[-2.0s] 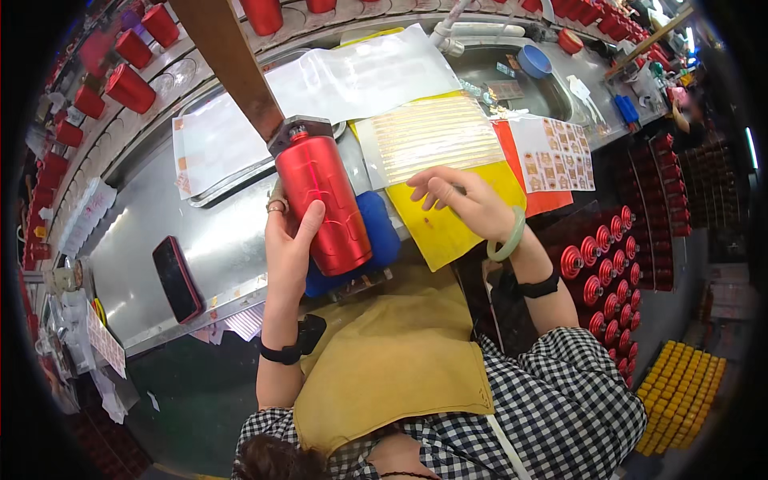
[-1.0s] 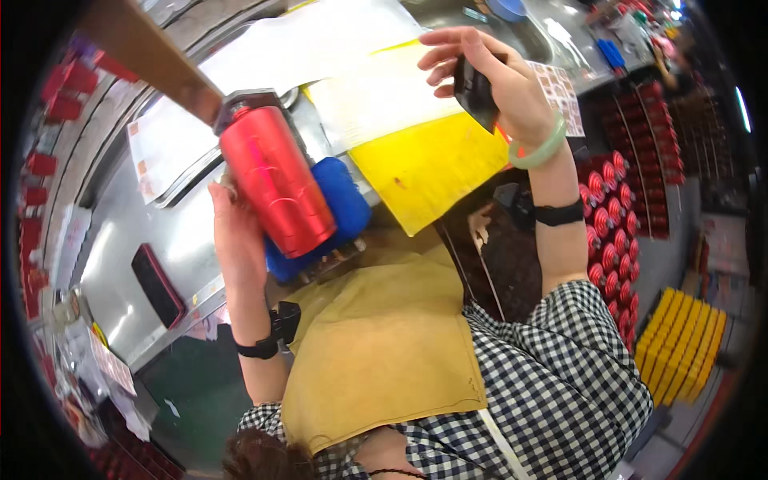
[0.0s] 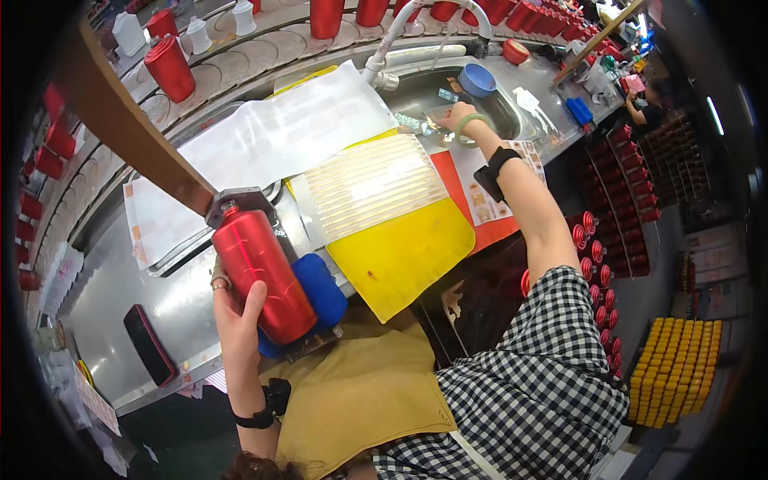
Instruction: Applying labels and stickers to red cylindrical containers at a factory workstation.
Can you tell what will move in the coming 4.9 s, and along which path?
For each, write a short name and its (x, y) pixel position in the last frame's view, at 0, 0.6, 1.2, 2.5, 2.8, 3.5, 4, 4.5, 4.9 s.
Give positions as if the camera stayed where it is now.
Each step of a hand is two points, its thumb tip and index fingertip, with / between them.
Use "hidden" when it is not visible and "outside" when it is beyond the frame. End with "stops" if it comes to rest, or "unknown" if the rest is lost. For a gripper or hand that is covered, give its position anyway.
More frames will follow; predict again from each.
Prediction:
red cylindrical bottle: (263, 275) (263, 279) (262, 281) (283, 254) stops
dark flat scraper card: hidden hidden hidden (368, 213) (364, 226) (375, 264) (363, 281) (357, 266) (355, 265)
gold decal strip with round emblem: hidden hidden (425, 110) (278, 229) (265, 237) (288, 296) (291, 293) stops
left hand: (257, 281)/(235, 251) (259, 287)/(232, 254) (260, 285)/(233, 253) (248, 246)/(249, 222) (234, 262)/(224, 233) (285, 343)/(263, 321) (257, 311)/(232, 285) (262, 314)/(245, 283) (255, 308)/(250, 285)
right hand: (430, 126)/(447, 119) (447, 140)/(453, 129) (433, 90)/(434, 88) (303, 166)/(297, 173) (310, 178)/(297, 178) (347, 266)/(330, 279) (329, 267)/(323, 258) (320, 280)/(315, 264) (317, 277)/(320, 274)

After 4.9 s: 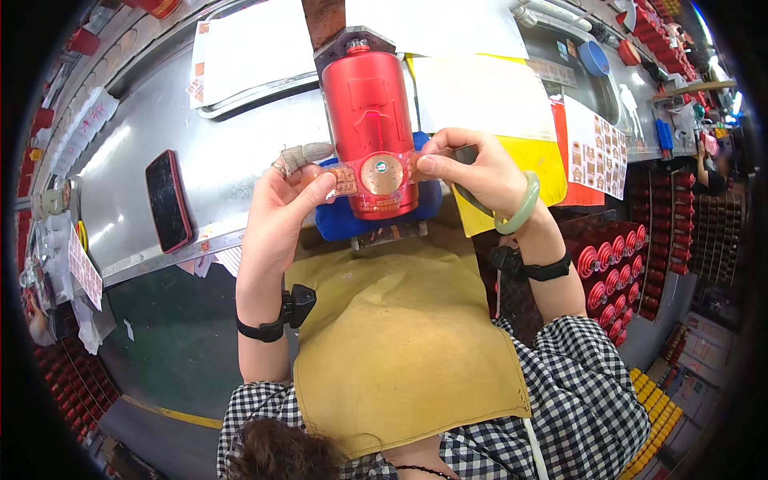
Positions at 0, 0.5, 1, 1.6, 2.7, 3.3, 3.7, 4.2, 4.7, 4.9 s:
dark flat scraper card: (468, 166) (460, 166) (461, 163) (458, 164) (456, 155) (491, 139) (518, 128) (457, 165) (447, 165) (448, 166)
left hand: (328, 177)/(326, 150) (333, 173)/(329, 144) (338, 175)/(331, 144) (338, 176)/(332, 150) (339, 173)/(331, 142) (345, 173)/(338, 147) (370, 201)/(310, 122) (391, 203)/(324, 118) (352, 165)/(334, 119) (368, 188)/(343, 132)
right hand: (419, 164)/(419, 163) (416, 166)/(416, 165) (415, 163)/(414, 166) (415, 161)/(413, 165) (418, 153)/(418, 158) (587, 77)/(542, 81) (474, 119)/(468, 108) (418, 161)/(426, 119) (400, 166)/(415, 117) (403, 166)/(415, 119)

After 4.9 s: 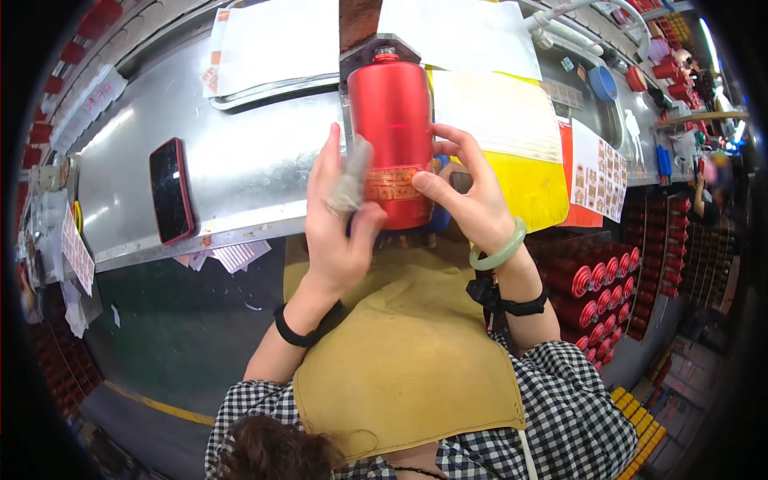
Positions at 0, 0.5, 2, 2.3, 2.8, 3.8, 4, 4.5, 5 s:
dark flat scraper card: (460, 181) (493, 186) hidden hidden hidden (418, 268) (404, 284) (382, 269) (375, 261)
left hand: (379, 198)/(359, 139) (383, 214)/(356, 147) (404, 226)/(344, 121) (406, 235)/(346, 130) (405, 236)/(348, 131) (386, 214)/(349, 125) stops
right hand: (416, 178)/(430, 131) (451, 175)/(455, 146) (423, 216)/(415, 194) (423, 220)/(411, 201) (424, 214)/(410, 198) (428, 260)/(419, 236) (411, 271)/(409, 236) (399, 256)/(410, 239) (394, 250)/(410, 239)

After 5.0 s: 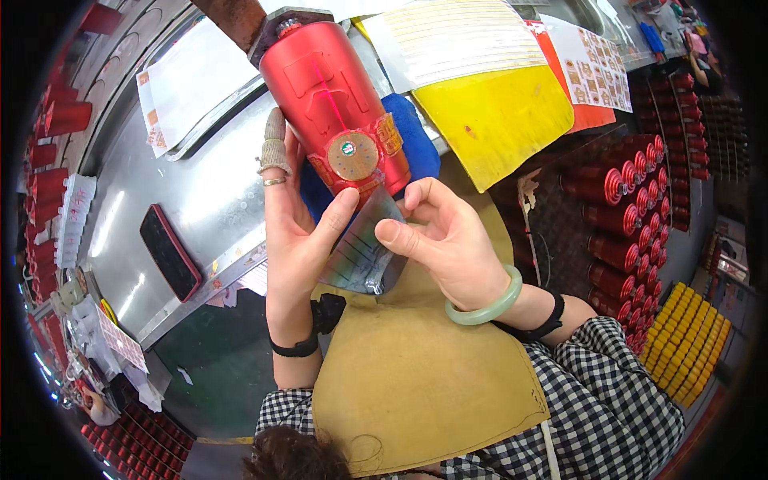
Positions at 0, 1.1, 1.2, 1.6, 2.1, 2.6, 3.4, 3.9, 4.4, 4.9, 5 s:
dark flat scraper card: (366, 247) (355, 251) (354, 251) (353, 245) (446, 105) (425, 114) (399, 102) (407, 156) (408, 101) (442, 102) (443, 104)
gold decal strip with round emblem: (353, 154) (352, 155) (352, 155) (352, 155) (350, 156) (344, 159) (346, 158) (341, 163) (339, 164) (341, 165) (334, 168)
left hand: (356, 189)/(284, 114) (367, 189)/(284, 108) (367, 189)/(284, 107) (368, 189)/(284, 110) (391, 204)/(288, 114) (387, 202)/(287, 123) (339, 192)/(259, 120) (321, 194)/(255, 132) (347, 179)/(272, 124) (389, 181)/(287, 109) (379, 186)/(283, 116)
right hand: (381, 228)/(399, 208) (379, 227)/(395, 219) (381, 225)/(395, 219) (382, 221)/(395, 220) (462, 104)/(467, 67) (426, 115)/(431, 77) (405, 89)/(383, 50) (387, 174)/(376, 152) (386, 141)/(380, 137) (410, 106)/(400, 104) (407, 111)/(397, 108)

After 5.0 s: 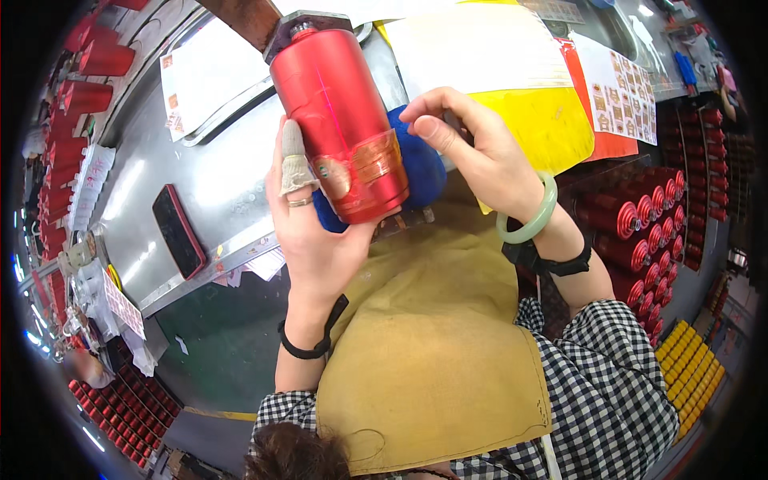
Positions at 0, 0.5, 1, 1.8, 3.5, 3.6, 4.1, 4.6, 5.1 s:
dark flat scraper card: (454, 122) (427, 132) (440, 127) (447, 183) (447, 150) (448, 150) (448, 152) (441, 152) (436, 150)
gold decal strip with round emblem: (341, 174) (360, 168) (358, 165) (367, 166) stops
left hand: (383, 196)/(293, 122) (340, 164)/(289, 113) (363, 162)/(292, 106) (335, 170)/(299, 111) (339, 169)/(295, 114) (339, 170)/(295, 114) (340, 175)/(294, 115) (345, 169)/(300, 115) (338, 176)/(291, 118)
right hand: (416, 127)/(408, 121) (370, 151)/(396, 136) (391, 129)/(395, 122) (443, 159)/(435, 149) (403, 149)/(422, 138) (403, 149)/(422, 138) (402, 151)/(423, 140) (397, 150)/(418, 138) (420, 134)/(425, 121)

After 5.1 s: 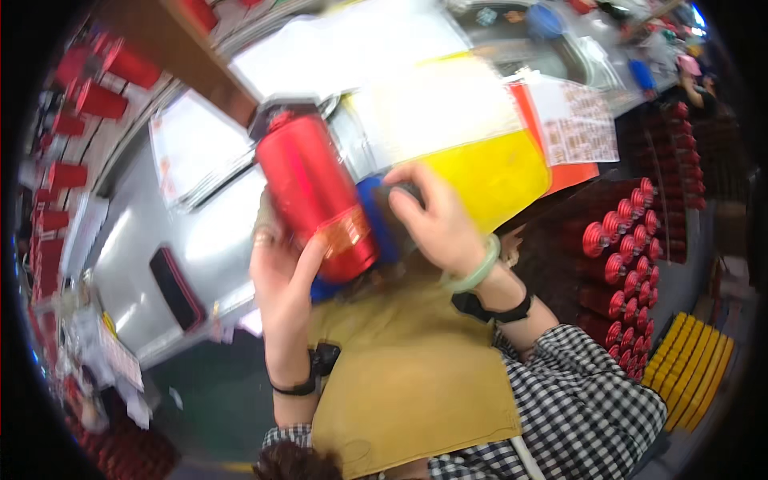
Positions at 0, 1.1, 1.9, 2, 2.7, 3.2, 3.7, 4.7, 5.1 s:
dark flat scraper card: (402, 210) (401, 190) (399, 196) (380, 229) (360, 244) (410, 200) (369, 178) (391, 227) (392, 226)
gold decal strip with round emblem: (341, 232) (332, 228) (327, 228) (324, 232) (323, 238) (331, 233) (351, 224) (343, 228) (344, 228)
left hand: (319, 241)/(276, 190) (370, 266)/(356, 217) (344, 253)/(270, 202) (348, 254)/(265, 203) (352, 250)/(283, 206) (362, 251)/(275, 204) (354, 250)/(278, 208) (323, 233)/(283, 188) (320, 242)/(281, 192)
right hand: (386, 198)/(390, 185) (406, 173)/(403, 155) (394, 188)/(394, 176) (383, 204)/(378, 191) (370, 208)/(362, 185) (403, 182)/(401, 165) (386, 174)/(375, 166) (368, 248)/(358, 171) (368, 248)/(357, 171)

